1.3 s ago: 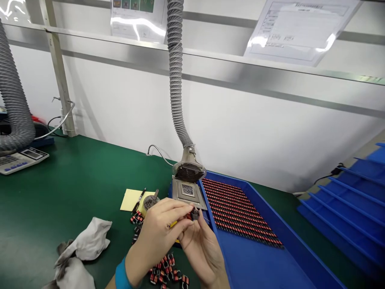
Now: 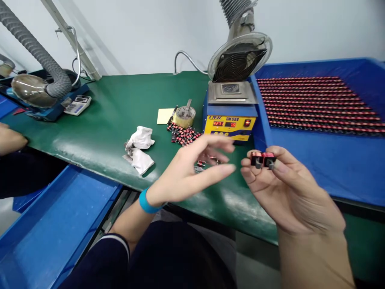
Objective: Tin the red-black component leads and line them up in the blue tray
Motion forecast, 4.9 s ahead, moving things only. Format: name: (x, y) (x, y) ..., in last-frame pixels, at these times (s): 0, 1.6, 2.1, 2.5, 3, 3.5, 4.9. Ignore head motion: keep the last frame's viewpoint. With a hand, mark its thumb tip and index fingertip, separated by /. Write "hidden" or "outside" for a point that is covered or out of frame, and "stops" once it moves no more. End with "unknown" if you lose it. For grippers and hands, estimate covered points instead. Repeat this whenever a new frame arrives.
red-black leaded components: (263, 160) (262, 57) (277, 67) (264, 69) (267, 88) (263, 86) (239, 84)
left hand: (231, 170)/(240, 156) (231, 119)/(242, 70) (301, 28)/(322, 32) (252, 34)/(252, 21) (284, 90)/(282, 50) (291, 79)/(278, 57) (266, 64)/(261, 87)
right hand: (272, 161)/(270, 153) (271, 53)/(270, 47) (275, 65)/(278, 58) (274, 66)/(275, 63) (287, 70)/(265, 85) (283, 72)/(266, 83) (278, 84)/(275, 79)

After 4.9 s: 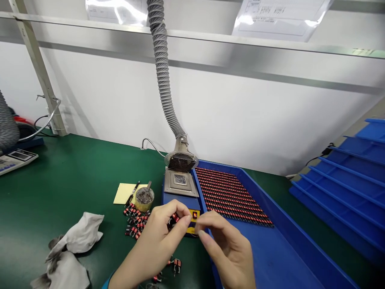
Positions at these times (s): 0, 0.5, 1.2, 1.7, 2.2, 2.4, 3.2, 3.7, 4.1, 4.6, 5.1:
red-black leaded components: (177, 220) (180, 223) (178, 226) (180, 229) (179, 229) hidden hidden hidden hidden (181, 231) (182, 213)
left hand: (190, 213)/(190, 226) (194, 220)/(194, 233) (195, 222)/(197, 233) (193, 224)/(196, 233) (193, 225)/(195, 234) (195, 229)/(198, 237) (195, 228)/(198, 236) (194, 229)/(197, 237) (196, 230)/(198, 239) (199, 228)/(199, 241) (190, 219)/(187, 191)
right hand: (199, 229)/(195, 228) (200, 222)/(197, 226) (206, 222)/(202, 221) (201, 226)/(196, 228) (202, 229)/(199, 227) (201, 224)/(200, 241) (205, 228)/(203, 234) (205, 228)/(202, 236) (208, 221)/(209, 254) (214, 224)/(210, 234) (208, 216)/(204, 208)

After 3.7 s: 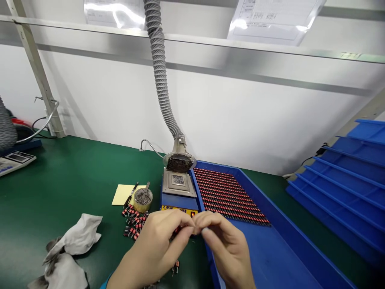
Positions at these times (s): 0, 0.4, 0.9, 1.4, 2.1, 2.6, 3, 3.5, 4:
red-black leaded components: hidden hidden (177, 229) (178, 212) (178, 225) (175, 218) (168, 222) (170, 221) (171, 219)
left hand: (190, 226)/(193, 234) (191, 227)/(194, 236) (195, 226)/(195, 238) (186, 217)/(183, 190) (184, 209)/(191, 210) (169, 199)/(170, 191) (157, 189)/(158, 192) (177, 206)/(176, 207) (163, 193)/(167, 191)
right hand: (200, 226)/(197, 233) (203, 219)/(204, 251) (209, 222)/(205, 231) (203, 214)/(200, 207) (181, 216)/(181, 212) (179, 216)/(178, 212) (172, 219)/(172, 215) (174, 215)/(173, 211) (175, 216)/(174, 213)

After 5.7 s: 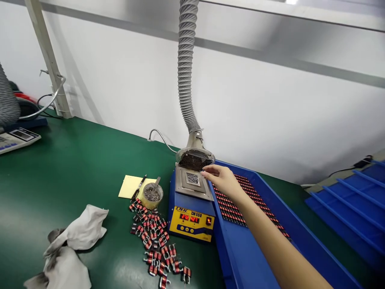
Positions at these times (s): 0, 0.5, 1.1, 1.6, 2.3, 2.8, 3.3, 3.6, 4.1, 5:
red-black leaded components: (203, 171) (198, 170) (220, 173) (301, 219) (228, 223) (222, 221) (239, 235) (239, 235) (239, 235) hidden
red-black leaded components: hidden hidden hidden hidden hidden hidden hidden hidden (163, 246) (228, 234)
right hand: (201, 172)/(201, 171) (195, 172)/(194, 170) (222, 170)/(219, 170) (301, 217)/(299, 214) (228, 217)/(227, 219) (226, 216)/(224, 216) (267, 217)/(279, 244) (316, 280)/(364, 255) (215, 260)/(205, 248) (236, 241)/(229, 226)

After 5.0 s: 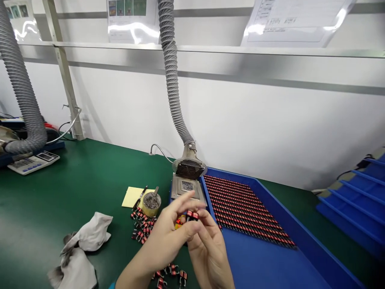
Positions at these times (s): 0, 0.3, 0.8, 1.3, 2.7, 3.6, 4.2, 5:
red-black leaded components: (192, 215) (195, 230) (197, 239) (196, 239) (187, 240) (186, 243) stops
left hand: (195, 214)/(190, 188) (209, 238)/(204, 203) (211, 260)/(208, 211) (209, 256)/(209, 217) (200, 235)/(204, 244) (200, 237)/(205, 246) stops
right hand: (197, 219)/(196, 211) (213, 228)/(204, 220) (226, 223)/(217, 223) (206, 228)/(205, 235) (207, 235)/(200, 239) (208, 241)/(205, 244) (210, 239)/(206, 249) (209, 243)/(208, 241)

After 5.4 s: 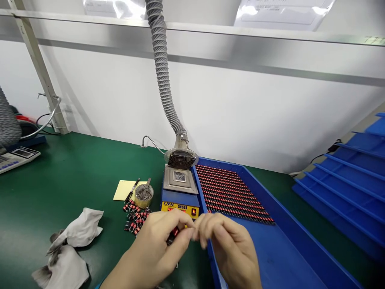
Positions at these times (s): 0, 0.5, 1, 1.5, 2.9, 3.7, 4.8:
red-black leaded components: (174, 234) (171, 227) (177, 209) (166, 220) (189, 169) (185, 170) (205, 237)
left hand: (190, 227)/(194, 237) (189, 226)/(193, 229) (186, 213)/(191, 201) (148, 184)/(151, 189) unknown
right hand: (209, 226)/(204, 245) (217, 220)/(216, 230) (184, 211)/(181, 199) (171, 218)/(169, 213) (186, 171)/(188, 170) (185, 171)/(184, 170) (212, 256)/(193, 247)

